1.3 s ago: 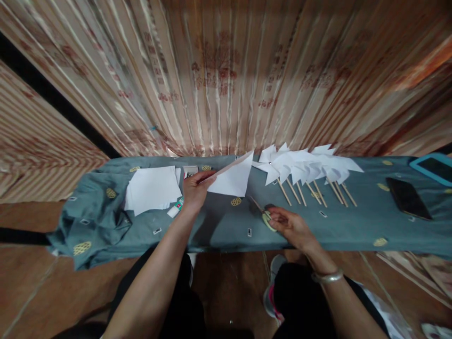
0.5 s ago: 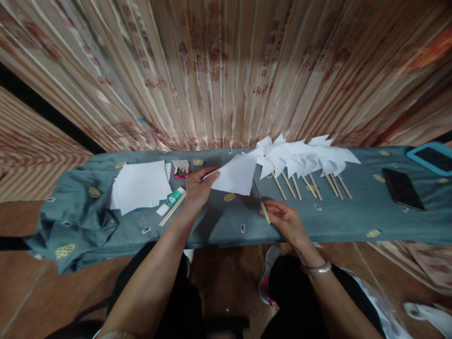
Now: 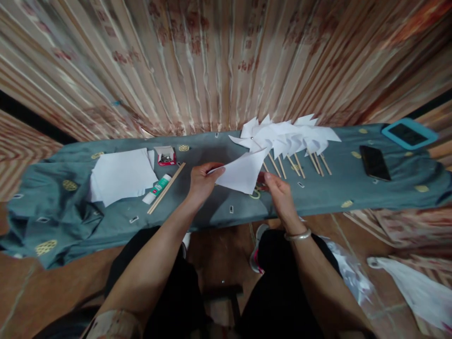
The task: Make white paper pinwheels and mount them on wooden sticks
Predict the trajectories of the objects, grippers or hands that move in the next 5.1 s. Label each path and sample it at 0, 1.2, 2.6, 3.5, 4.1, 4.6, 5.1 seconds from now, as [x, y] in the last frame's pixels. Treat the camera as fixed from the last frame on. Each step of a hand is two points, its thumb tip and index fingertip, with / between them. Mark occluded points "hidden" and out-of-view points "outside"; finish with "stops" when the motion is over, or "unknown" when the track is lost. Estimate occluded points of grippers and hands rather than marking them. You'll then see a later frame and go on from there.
square white paper sheet: [242, 172] [218, 163] [205, 158] [208, 158] [211, 162] stops
green-handled scissors: [260, 184] [248, 185] [230, 199] stops
left hand: [225, 169]/[225, 168] [199, 160]/[197, 155] [188, 161]/[186, 157] [195, 161]/[191, 159] stops
right hand: [262, 177]/[253, 178] [253, 190]/[251, 181] [234, 210]/[223, 203] [235, 209]/[225, 200] [234, 210]/[225, 200] [230, 214]/[222, 202] [231, 212]/[223, 201]

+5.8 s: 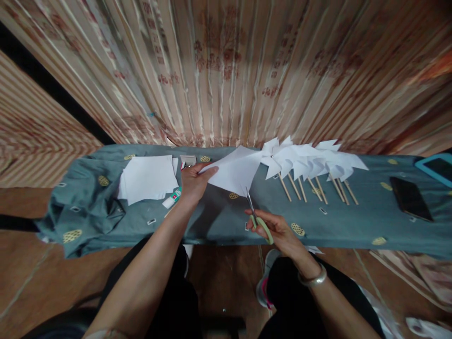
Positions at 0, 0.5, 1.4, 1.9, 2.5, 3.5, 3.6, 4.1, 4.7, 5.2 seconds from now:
square white paper sheet: [235, 170] [241, 170] [246, 173] [245, 172] [246, 173] [246, 174] [246, 174] [248, 174] stops
left hand: [220, 167]/[217, 164] [224, 164]/[223, 161] [229, 167]/[227, 164] [229, 167]/[226, 163] [230, 168]/[227, 164] [229, 168]/[226, 164] [229, 168]/[226, 164] [232, 171]/[229, 167] stops

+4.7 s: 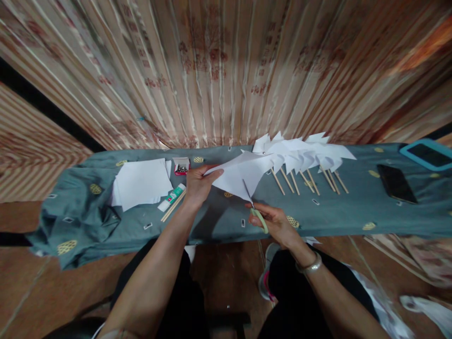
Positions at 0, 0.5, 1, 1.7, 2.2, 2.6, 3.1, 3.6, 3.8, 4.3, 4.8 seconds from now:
square white paper sheet: [240, 172] [242, 174] [244, 175] [246, 178] [247, 177] [246, 177] [246, 177] [245, 177] [245, 176] [232, 164] [245, 206]
green-handled scissors: [252, 205] [253, 204] [255, 204] [256, 204] [256, 204] [256, 204] [256, 204] [256, 204] [256, 205] [264, 211] [278, 192]
left hand: [224, 170]/[222, 166] [227, 171]/[223, 168] [229, 174]/[226, 171] [231, 176]/[227, 174] [231, 176]/[228, 174] [231, 176]/[228, 175] [231, 176]/[228, 174] [230, 176]/[228, 174] [230, 176]/[227, 175] [219, 170]/[214, 167] [233, 197]/[232, 198]
right hand: [248, 220]/[244, 208] [249, 220]/[246, 208] [250, 219]/[247, 215] [249, 220]/[252, 217] [249, 221]/[251, 216] [249, 220]/[249, 216] [249, 220]/[247, 212] [249, 220]/[246, 212] [251, 218]/[246, 213] [265, 221]/[257, 216] [267, 201]/[271, 184]

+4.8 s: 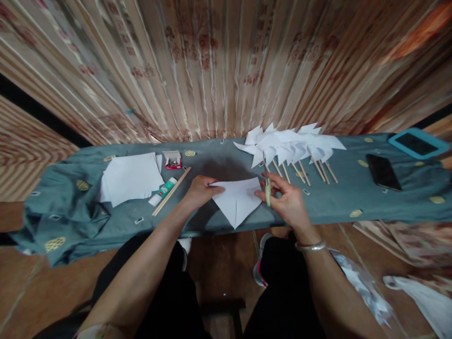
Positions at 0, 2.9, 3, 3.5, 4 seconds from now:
square white paper sheet: [236, 199] [211, 158] stops
green-handled scissors: [268, 184] [236, 202] stops
left hand: [224, 190]/[223, 190] [218, 170]/[213, 165] [218, 170]/[213, 164] [216, 170]/[210, 162] [215, 170]/[208, 160]
right hand: [257, 193]/[262, 175] [229, 215]/[229, 210] stops

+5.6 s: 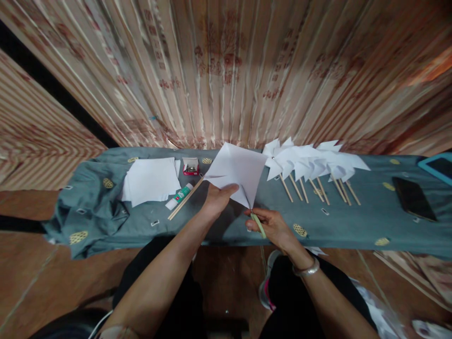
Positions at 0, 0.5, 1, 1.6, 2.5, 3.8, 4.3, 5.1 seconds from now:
square white paper sheet: [237, 170] [239, 172] [241, 174] [242, 175] [243, 174] [257, 198] [268, 176] [232, 166]
green-handled scissors: [252, 212] [253, 211] [254, 210] [253, 210] [253, 209] [286, 192] [297, 187] [263, 204]
left hand: [240, 185]/[234, 176] [241, 187]/[235, 177] [243, 189]/[236, 182] [243, 190]/[237, 183] [244, 190]/[238, 179] [246, 204]/[252, 196] [248, 186]/[244, 187] [220, 167]/[220, 164]
right hand: [244, 224]/[242, 217] [244, 222]/[243, 219] [245, 222]/[247, 222] [244, 222]/[249, 224] [245, 220]/[246, 222] [269, 200]/[274, 201] [282, 187]/[283, 186] [256, 209]/[250, 206]

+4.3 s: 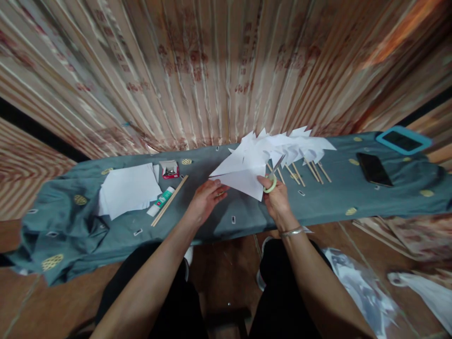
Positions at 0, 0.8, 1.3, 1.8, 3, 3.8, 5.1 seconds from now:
square white paper sheet: [244, 169] [208, 165] [209, 161] [213, 161] [212, 163] [211, 162] [220, 167]
green-handled scissors: [270, 176] [241, 196] [234, 208] [235, 207] hidden [233, 206] [235, 203]
left hand: [222, 182]/[221, 183] [196, 168]/[196, 164] [194, 166]/[194, 158] [200, 166]/[198, 158] [198, 166]/[195, 158] [197, 166]/[194, 157] [205, 170]/[205, 164]
right hand: [256, 178]/[259, 176] [233, 203]/[231, 200] [229, 217]/[224, 215] [228, 217]/[225, 215] unknown

